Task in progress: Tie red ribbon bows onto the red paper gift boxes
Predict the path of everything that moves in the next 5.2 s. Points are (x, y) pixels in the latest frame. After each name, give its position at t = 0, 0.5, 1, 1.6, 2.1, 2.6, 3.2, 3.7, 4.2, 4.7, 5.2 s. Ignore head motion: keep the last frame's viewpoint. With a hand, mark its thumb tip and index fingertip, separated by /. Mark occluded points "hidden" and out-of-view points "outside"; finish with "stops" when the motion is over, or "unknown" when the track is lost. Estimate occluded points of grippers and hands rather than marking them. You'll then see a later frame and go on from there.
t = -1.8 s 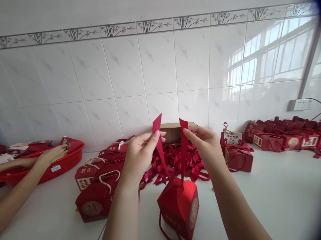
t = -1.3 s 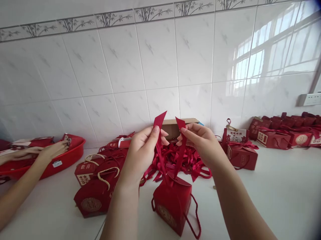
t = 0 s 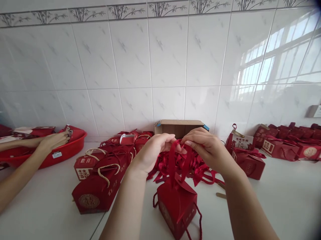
red gift box with red cord handles: (177, 205) (180, 212) (182, 203) (184, 194) (184, 197) (187, 195) (185, 214) (184, 221) (190, 189) (193, 210) (193, 218)
red satin ribbon: (178, 147) (182, 149) (177, 180) (184, 178) (183, 180) (185, 179) (187, 187) (189, 189) (189, 182) (189, 190) (194, 192)
left hand: (175, 134)/(181, 150) (174, 155)/(174, 144) (130, 208)/(124, 220) (176, 174)/(173, 171) (173, 175)/(170, 186) (168, 176)/(163, 187) (173, 189)/(180, 189) (168, 187)/(180, 198) (179, 189)/(183, 182) (181, 194)/(189, 188) (184, 201)/(196, 195)
right hand: (188, 142)/(179, 148) (198, 133)/(188, 134) (221, 162)/(218, 162) (195, 179)/(200, 186) (195, 180)/(203, 190) (204, 180)/(211, 191) (203, 181)/(201, 188) (202, 182)/(199, 188) (202, 183)/(197, 189) (193, 194)/(191, 199) (193, 199)/(195, 203)

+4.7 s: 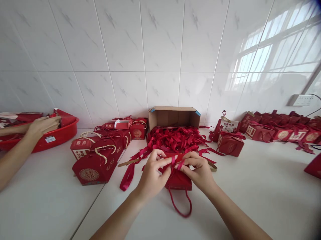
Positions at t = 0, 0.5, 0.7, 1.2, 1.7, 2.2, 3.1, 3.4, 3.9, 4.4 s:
red gift box with red cord handles: (178, 175) (178, 181) (177, 183) (174, 186) (174, 185) (174, 183) (173, 184) (173, 181) (171, 183) (170, 180)
left hand: (169, 165)/(176, 160) (171, 170)/(182, 165) (172, 171)/(184, 168) (171, 168)/(178, 171) (167, 165)/(168, 168) (164, 162)/(164, 168) (170, 160)/(164, 168) (167, 160)/(159, 166) (173, 165)/(156, 171) (167, 160)/(154, 168)
right hand: (178, 164)/(177, 168) (179, 168)/(180, 171) (180, 173)/(181, 174) (177, 174)/(177, 176) (178, 167)/(180, 171) (181, 163)/(182, 167) (178, 162)/(184, 172) (180, 161)/(187, 170) (179, 162)/(186, 169) (179, 161)/(184, 168)

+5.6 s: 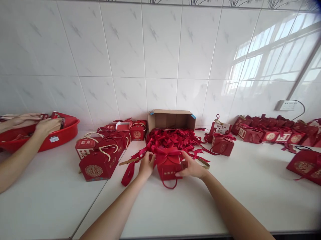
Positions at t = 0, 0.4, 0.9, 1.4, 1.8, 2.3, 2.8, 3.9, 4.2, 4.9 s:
red gift box with red cord handles: (169, 165) (242, 134) (276, 160) stops
red satin ribbon: (168, 154) (242, 123) (280, 149) stops
red gift box with tied bow: (223, 145) (223, 145) (223, 144) (232, 144) (261, 146) stops
red satin ribbon: hidden hidden hidden hidden hidden hidden (194, 151) (168, 160) (173, 164) (175, 167)
left hand: (154, 154)/(154, 157) (155, 156)/(154, 158) (156, 160)/(156, 159) (156, 160)/(156, 160) (157, 160)/(157, 160) (148, 159)/(150, 156) (147, 160)/(149, 159) (156, 162)/(156, 163) (166, 161)/(164, 163) (168, 163)/(170, 166)
right hand: (178, 169)/(178, 149) (223, 140)/(254, 143) (203, 148)/(208, 142) (214, 144)/(218, 140) (223, 148)/(232, 146) (221, 145)/(218, 144) (198, 146)/(196, 145) (180, 159)/(175, 156) (174, 156)/(171, 163) (171, 162)/(169, 165)

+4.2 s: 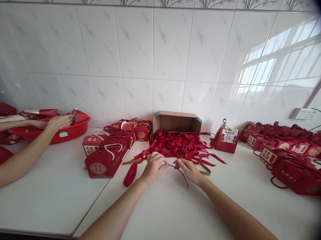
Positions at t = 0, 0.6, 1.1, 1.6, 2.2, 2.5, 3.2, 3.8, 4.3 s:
red gift box with gold rope handles: (102, 163) (102, 163) (102, 163) (129, 158) (158, 153) (163, 160) (166, 163) (168, 166) (168, 166)
red satin ribbon: (177, 168) (179, 172) (183, 173) (189, 170) (189, 169) (187, 165) (187, 164) (181, 179) (187, 166)
left hand: (169, 165)/(167, 166) (172, 166)/(173, 170) (161, 158)/(164, 159) unknown
right hand: (178, 160)/(174, 166) (174, 166)/(173, 169) (177, 163)/(176, 165) (184, 159)/(180, 158) (186, 158)/(184, 157) (191, 156)/(187, 155) (191, 157)/(192, 159) (173, 182)/(173, 177) (188, 162)/(187, 152)

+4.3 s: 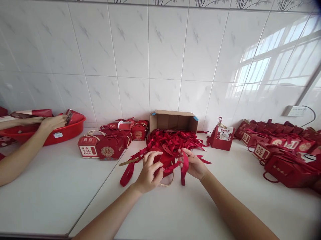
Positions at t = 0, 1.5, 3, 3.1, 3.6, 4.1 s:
red gift box with gold rope handles: (165, 165) (162, 162) (166, 164) (167, 165) (168, 166) (168, 170)
red satin ribbon: (183, 163) (193, 171) (179, 178) (180, 179) (181, 177) (181, 180)
left hand: (160, 168)/(162, 171) (143, 154)/(143, 165) (164, 175)/(162, 154) (165, 177)/(162, 154) (166, 180)/(164, 155) (163, 183)/(170, 160)

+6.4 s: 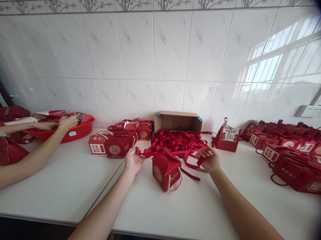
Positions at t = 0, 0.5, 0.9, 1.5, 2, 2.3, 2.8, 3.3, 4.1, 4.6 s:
red satin ribbon: (172, 153) (173, 154) (176, 153) (172, 153) (170, 154) (168, 153) (160, 140) (168, 151) (170, 143) (174, 135)
left hand: (138, 146)/(137, 148) (148, 151)/(150, 150) (148, 150)/(150, 150) (146, 150)/(146, 152) (144, 150)/(145, 151) (135, 142)/(135, 143) (152, 145)/(156, 153) (158, 152)/(159, 163) (161, 153)/(162, 163) (167, 165)/(158, 168)
right hand: (208, 144)/(210, 155) (207, 146)/(201, 145) (205, 144)/(200, 142) (203, 147)/(197, 145) (201, 147)/(197, 146) (196, 147)/(201, 153) (171, 134)/(163, 127) (169, 131)/(166, 148) (174, 134)/(176, 144) (183, 123)/(185, 133)

